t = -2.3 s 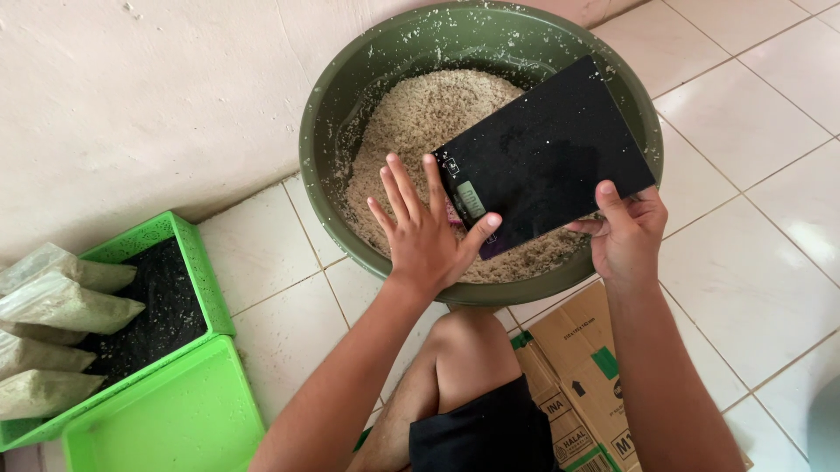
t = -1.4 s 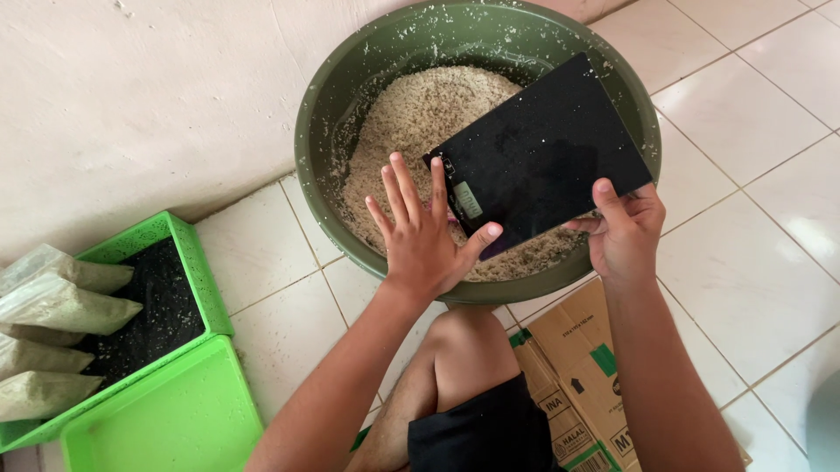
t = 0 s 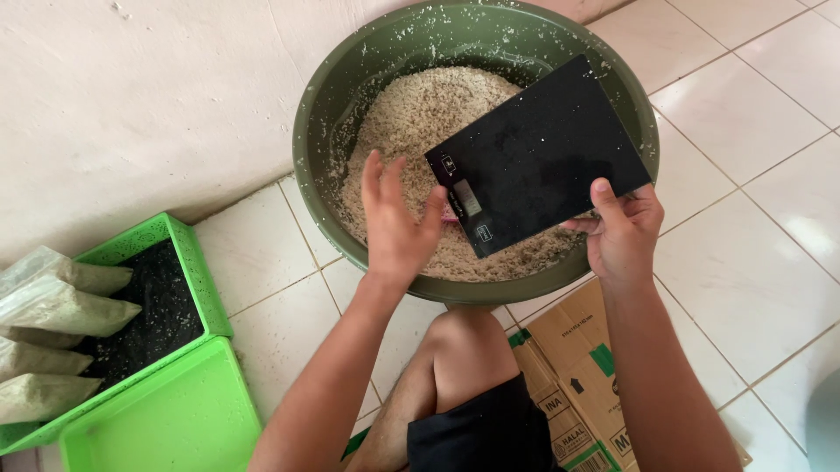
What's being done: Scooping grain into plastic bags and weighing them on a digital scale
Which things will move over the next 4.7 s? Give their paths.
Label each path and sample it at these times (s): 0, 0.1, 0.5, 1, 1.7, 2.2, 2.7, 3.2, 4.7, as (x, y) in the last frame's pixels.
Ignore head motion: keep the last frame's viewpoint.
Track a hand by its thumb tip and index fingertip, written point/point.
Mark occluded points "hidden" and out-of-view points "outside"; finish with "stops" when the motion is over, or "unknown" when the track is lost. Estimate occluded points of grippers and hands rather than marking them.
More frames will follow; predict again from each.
black digital scale: (538, 156) (540, 155) (538, 157) (536, 160) (409, 298) (293, 388) (294, 336) (323, 325) (318, 318)
left hand: (443, 188)/(403, 154) (426, 186)/(385, 159) (447, 199)/(399, 155) (442, 207)/(397, 164) (276, 245)/(331, 246) (204, 389)/(241, 377) (237, 341)/(255, 333) (273, 322)/(288, 324) (311, 370)/(273, 321)
right hand: (605, 180)/(607, 183) (606, 180)/(610, 184) (601, 180)/(609, 182) (599, 180)/(606, 181) (492, 234)/(475, 219) (345, 299)/(340, 293) (340, 310)/(344, 278) (359, 307)/(362, 280) (356, 288)/(362, 262)

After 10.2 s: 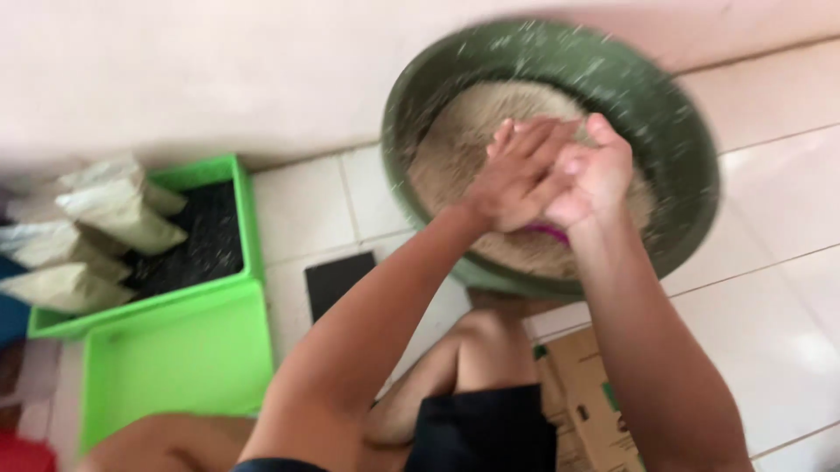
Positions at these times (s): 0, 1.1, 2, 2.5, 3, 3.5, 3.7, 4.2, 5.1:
left hand: (569, 173)/(575, 127) (325, 228)/(301, 208) (312, 365)/(315, 337) (304, 369)/(309, 344) (307, 346)/(308, 325) (280, 320)/(255, 293) (171, 349)/(132, 325) outside outside
right hand: (589, 114)/(536, 121) (487, 211)/(490, 201) (390, 323)/(359, 301) (388, 318)/(358, 299) (375, 289)/(371, 274) (391, 300)/(399, 289) (392, 308)/(394, 303) (389, 298)/(407, 295) (366, 321)/(384, 312)

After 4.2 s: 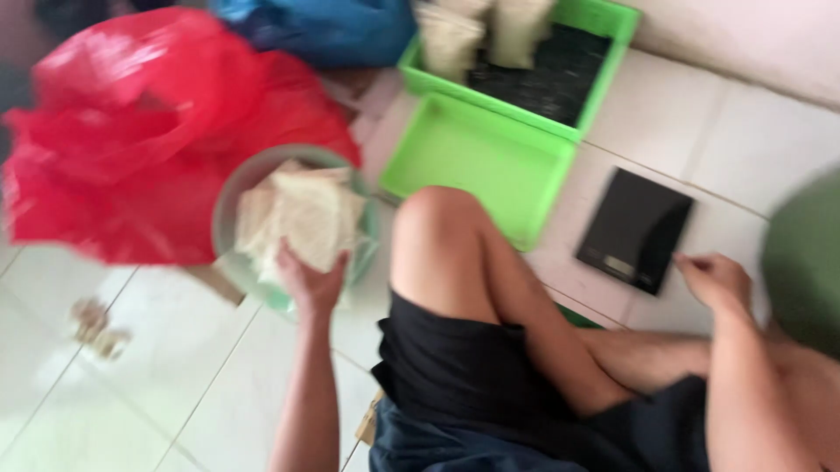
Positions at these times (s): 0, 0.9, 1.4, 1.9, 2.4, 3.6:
clear plastic zip bag: (315, 216) (315, 216) (318, 220) (432, 129) (736, 204) (732, 210)
left hand: (346, 255)/(286, 238) (324, 275)/(254, 238) (334, 263)/(269, 216) (399, 186)/(396, 111) (696, 162)/(756, 172) (690, 147)/(678, 104)
right hand: (678, 259)/(691, 270) (666, 261)/(682, 267) (649, 245)/(667, 240) (644, 235)/(665, 217) (758, 233)/(769, 228) (768, 230)/(786, 226)

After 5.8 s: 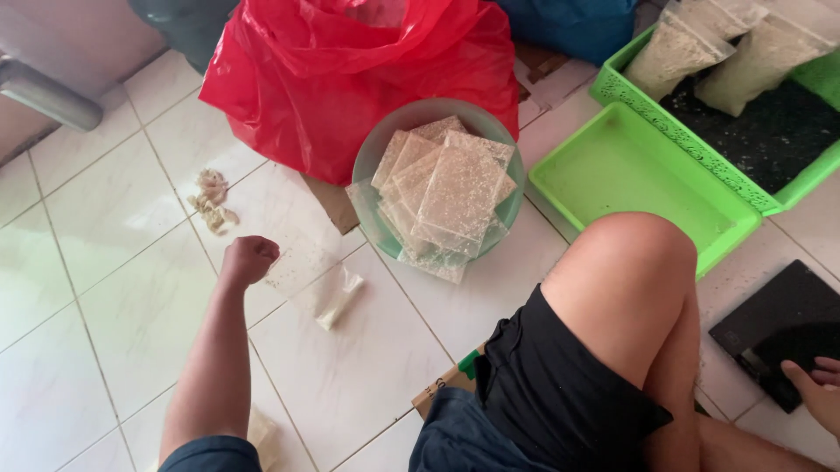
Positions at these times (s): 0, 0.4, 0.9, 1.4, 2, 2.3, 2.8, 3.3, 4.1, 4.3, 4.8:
clear plastic zip bag: (462, 191) (462, 191) (444, 193) (727, 196) outside outside outside outside outside outside (817, 368)
left hand: (266, 261)/(274, 255) (463, 250)/(395, 209) (447, 238)/(384, 177) (677, 252)/(808, 129) outside outside outside outside outside (831, 389)/outside (775, 386)/(781, 372)
right hand: (792, 361)/(827, 360) (763, 356)/(798, 352) (763, 366)/(796, 359) (773, 368)/outside (791, 388)/outside (797, 376)/outside (799, 389)/outside (799, 402)/outside (763, 382)/outside (769, 376)/outside (765, 389)/outside

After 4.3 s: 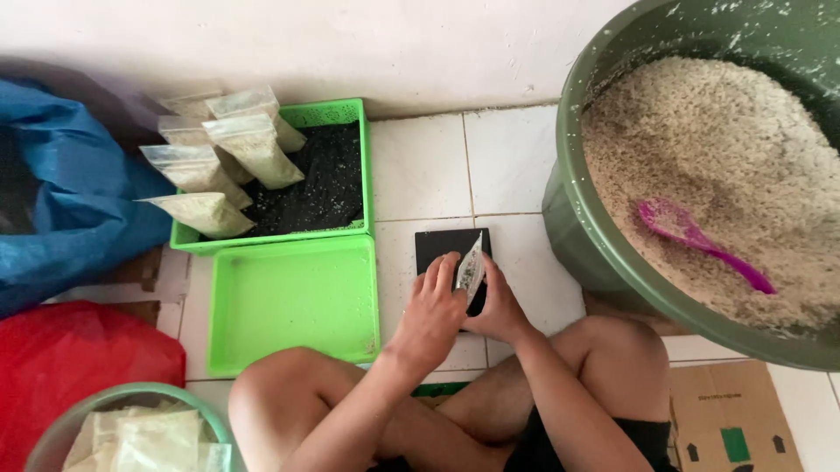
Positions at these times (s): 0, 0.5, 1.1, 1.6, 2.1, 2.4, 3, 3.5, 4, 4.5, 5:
clear plastic zip bag: (470, 271) (460, 292) (481, 348) (762, 206) (709, 166) (716, 166) (721, 167) (711, 157) (718, 159) (718, 156) (712, 156)
magenta plastic scoop: (700, 241) (700, 241) (700, 241) (699, 230) (681, 212) (685, 213) (743, 238) (777, 219) (829, 138) outside (704, 232)
left hand: (461, 313)/(454, 299) (448, 336)/(440, 327) (500, 427)/(484, 302) (808, 301)/(820, 99) (747, 233)/(706, 108) (754, 232)/(709, 109) (747, 232)/(711, 115) (742, 226)/(682, 90) (748, 220)/(677, 85) (740, 215)/(678, 84) (739, 217)/(672, 81)
right hand: (450, 320)/(479, 250) (458, 328)/(477, 256) (453, 391)/(460, 289) (738, 241)/(745, 218) (716, 231)/(717, 236) (719, 216)/(717, 233) (772, 255)/(797, 272) (830, 239)/(826, 247) outside outside (742, 237)/(758, 262)

